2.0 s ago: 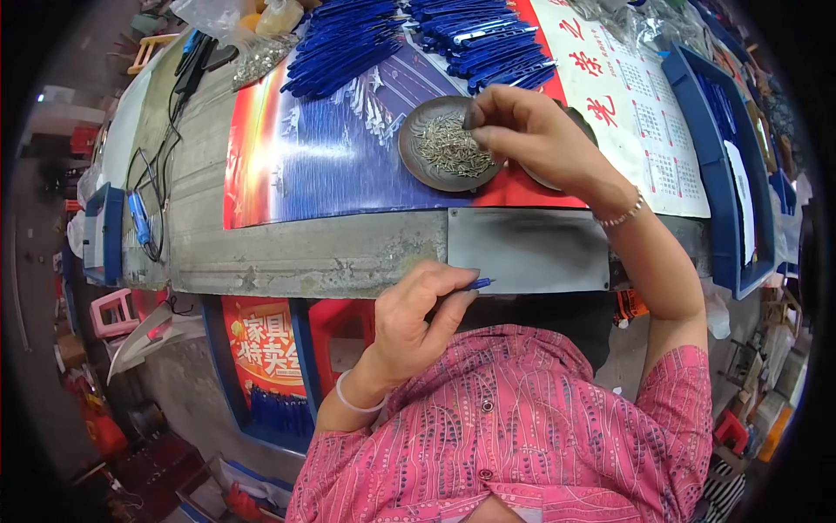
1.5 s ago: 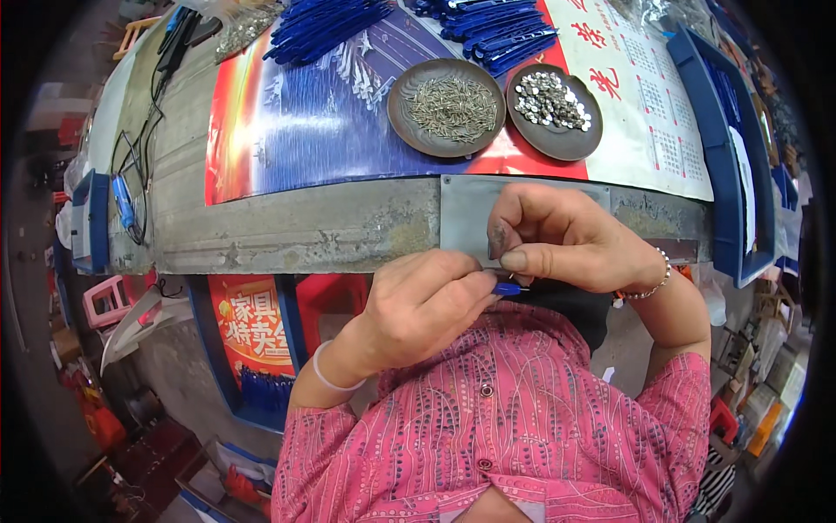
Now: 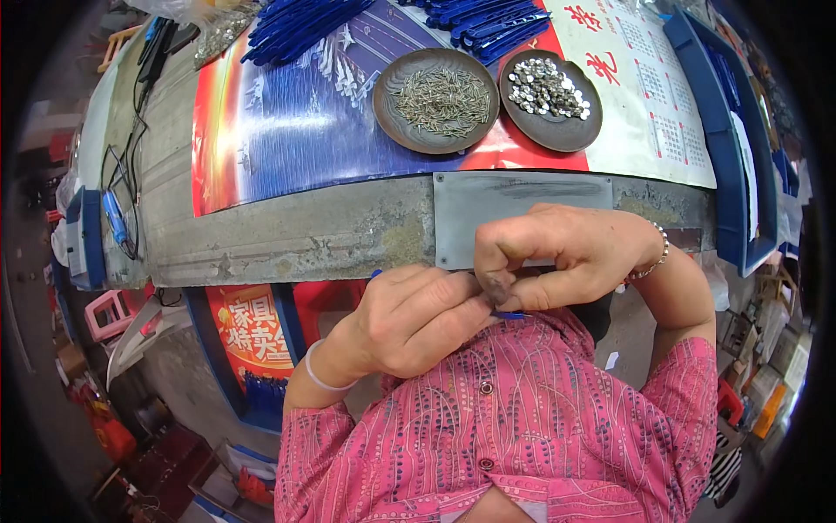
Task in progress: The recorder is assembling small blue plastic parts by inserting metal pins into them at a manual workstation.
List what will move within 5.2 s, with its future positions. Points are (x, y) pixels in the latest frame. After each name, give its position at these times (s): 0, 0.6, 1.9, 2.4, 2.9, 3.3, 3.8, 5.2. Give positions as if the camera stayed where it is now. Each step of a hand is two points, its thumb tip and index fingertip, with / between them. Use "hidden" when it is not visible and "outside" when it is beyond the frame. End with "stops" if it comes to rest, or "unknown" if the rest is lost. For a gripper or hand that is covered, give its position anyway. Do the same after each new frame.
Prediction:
long blue plastic part: (504, 315) hidden (486, 245) (489, 235) (521, 225) (524, 229) (537, 249) (521, 242)
left hand: (477, 317)/(486, 298) (492, 322)/(483, 314) (477, 259)/(482, 239) (487, 255)/(491, 226) (512, 247)/(517, 214) (514, 253)/(519, 220) (524, 271)/(529, 242) (513, 269)/(519, 241)
right hand: (511, 311)/(510, 292) (524, 342)/(515, 322) (597, 149)/(595, 123) (595, 173)/(596, 161) (547, 234)/(553, 219) (537, 252)/(550, 240) (548, 255)/(551, 234) (542, 228)/(606, 138)

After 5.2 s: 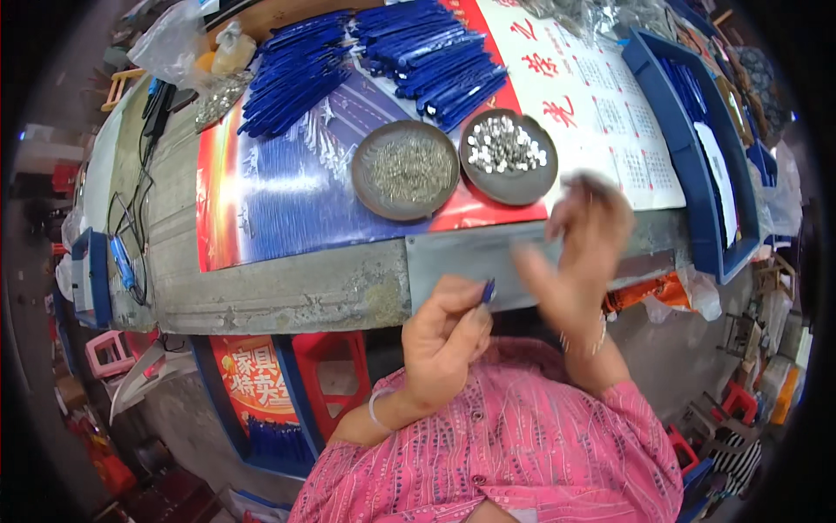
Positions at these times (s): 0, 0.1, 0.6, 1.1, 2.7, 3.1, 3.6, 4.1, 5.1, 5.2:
long blue plastic part: (487, 292) (490, 291) (501, 287) (506, 304) (534, 252) (499, 244) (454, 234) (510, 258) (509, 303) (508, 305)
left hand: (482, 316)/(484, 291) (482, 318)/(486, 298) (493, 314)/(493, 290) (493, 330)/(490, 306) (521, 258)/(534, 242) (496, 257)/(508, 242) (526, 249)/(537, 241) (496, 272)/(508, 252) (501, 327)/(497, 308) (495, 327)/(492, 308)
right hand: (505, 278)/(557, 192) (497, 315)/(567, 241) (436, 455)/(432, 438) (573, 459)/(563, 436) (604, 259)/(600, 251) (599, 263)/(598, 261) (595, 264)/(597, 261) (557, 283)/(560, 274) (503, 305)/(519, 301) (498, 307)/(517, 302)

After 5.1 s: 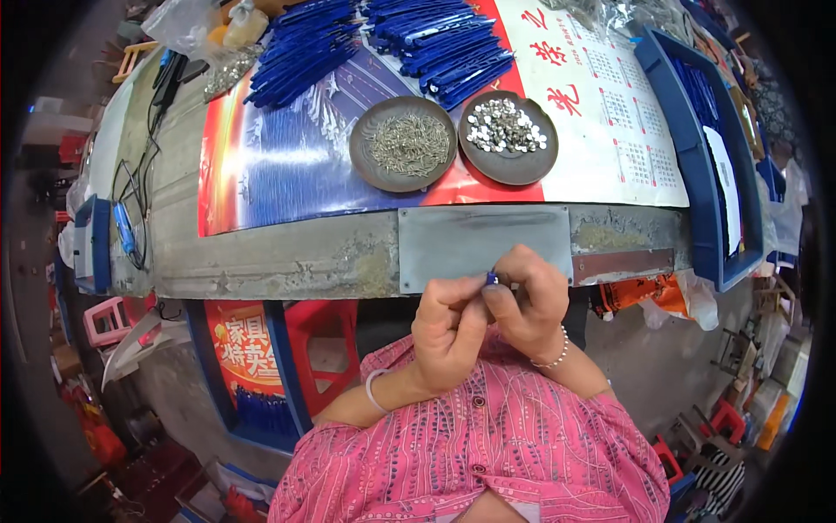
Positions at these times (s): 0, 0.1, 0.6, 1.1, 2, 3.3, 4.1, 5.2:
long blue plastic part: (491, 278) (491, 281) (483, 287) (489, 283) (461, 297) (242, 397) hidden hidden
left hand: (483, 304)/(478, 283) (477, 303)/(474, 283) (469, 309)/(469, 287) (476, 310)/(476, 293) (447, 314)/(445, 296) (247, 400)/(244, 397) (318, 76)/(313, 57) (315, 204)/(298, 198)
right hand: (484, 280)/(502, 278) (480, 282)/(500, 279) (480, 292)/(495, 285) (491, 290)/(495, 289) (465, 299)/(466, 291) (382, 336)/(399, 327) (542, 263)/(539, 257) (471, 196)/(468, 180)

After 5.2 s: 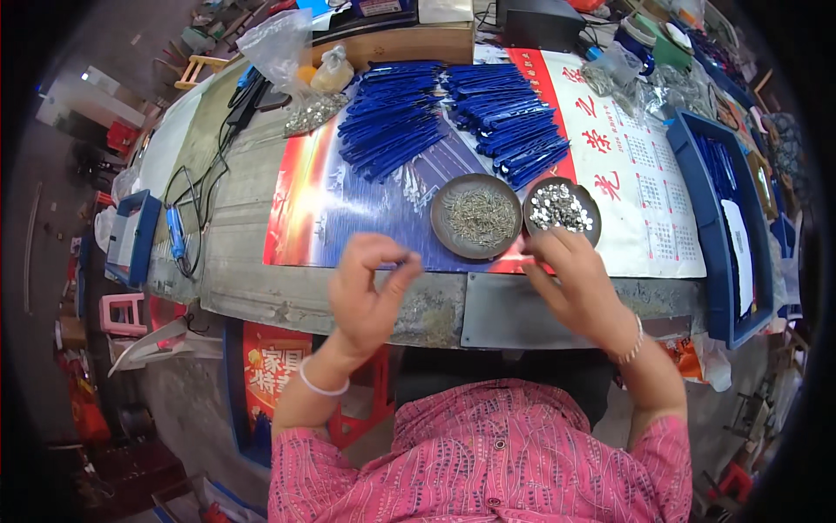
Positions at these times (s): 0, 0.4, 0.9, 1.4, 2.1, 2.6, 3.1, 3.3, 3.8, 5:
long blue plastic part: (413, 258) (416, 292) (439, 298) (484, 334) (508, 374) (419, 336) (478, 336) (503, 335) (487, 332) (530, 323)
left hand: (407, 259)/(395, 251) (425, 295)/(416, 283) (438, 309)/(436, 292) (474, 343)/(472, 328) (481, 376)/(491, 363) (476, 386)/(481, 373) (481, 354)/(496, 333) (488, 341)/(502, 325) (482, 345)/(487, 329) (522, 345)/(529, 317)
right hand: (534, 269)/(534, 255) (485, 214)/(486, 209) (480, 204)/(492, 196) (496, 272)/(490, 270) (512, 368)/(507, 351) (514, 387)/(509, 373) (523, 358)/(513, 342) (582, 268)/(577, 252) (559, 257)/(561, 233) (532, 337)/(544, 322)

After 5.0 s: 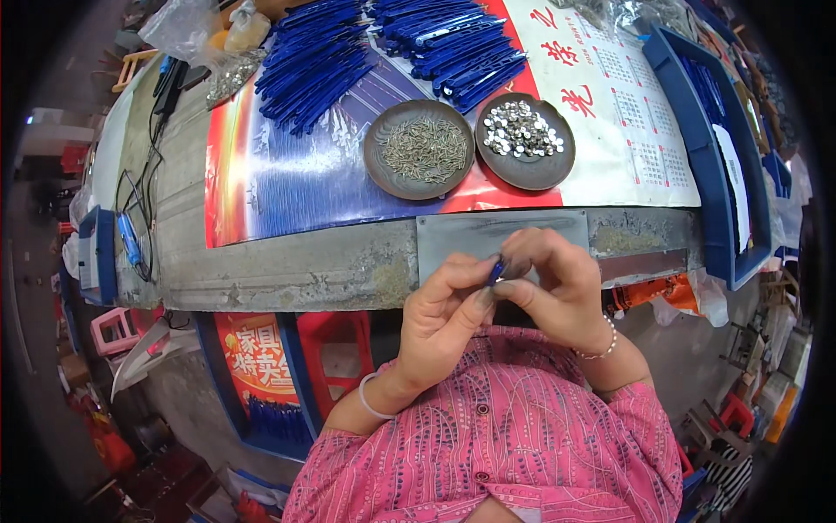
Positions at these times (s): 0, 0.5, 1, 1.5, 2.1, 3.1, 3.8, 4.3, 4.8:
long blue plastic part: (495, 272) (496, 281) (508, 286) (502, 280) (495, 272) (381, 251) (518, 298) (517, 305) (523, 309)
left hand: (489, 299)/(492, 265) (490, 311)/(487, 282) (499, 307)/(504, 278) (486, 315)/(478, 293) (482, 277)/(482, 253) (460, 255)/(480, 237) (496, 315)/(506, 294) (497, 322)/(505, 303) (499, 325)/(512, 305)
right hand: (499, 290)/(512, 271) (495, 287)/(510, 277) (559, 219)/(576, 210) (506, 252)/(567, 182) (588, 252)/(617, 212) (587, 256)/(592, 248) (543, 282)/(548, 282) (541, 282)/(543, 294) (534, 290)/(542, 294)

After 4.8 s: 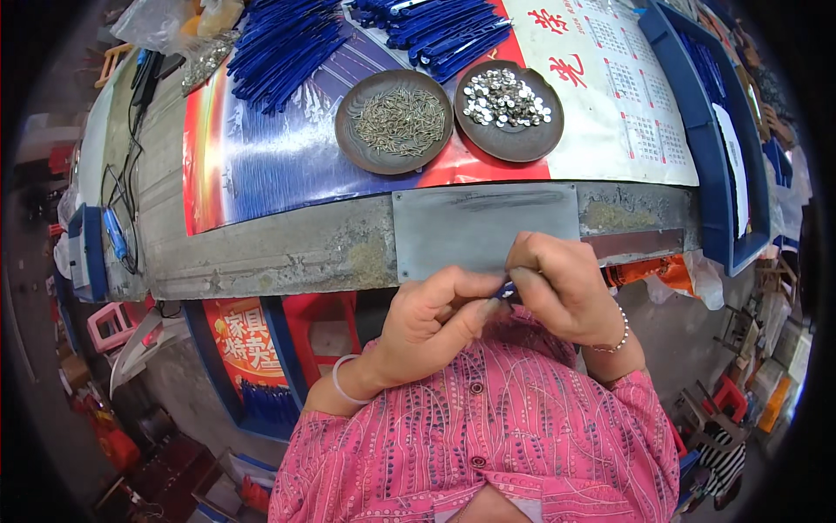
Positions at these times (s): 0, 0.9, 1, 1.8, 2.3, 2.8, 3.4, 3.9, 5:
long blue plastic part: (506, 290) (496, 283) (496, 283) (435, 193) (458, 209) (505, 267) (483, 320) (482, 321) (457, 282)
left hand: (480, 306)/(494, 286) (483, 301)/(489, 277) (483, 302)/(489, 278) (521, 203)/(535, 196) (443, 224)/(459, 209) (489, 279)/(499, 248) (482, 295)/(502, 285) (487, 292)/(502, 280) (451, 306)/(454, 279)
right hand: (516, 270)/(525, 274) (510, 261)/(523, 259) (509, 263)/(523, 261) (537, 322)/(547, 311) (532, 307)/(541, 294) (534, 247)/(531, 239) (519, 270)/(532, 272) (520, 268)/(531, 275) (530, 255)/(533, 231)

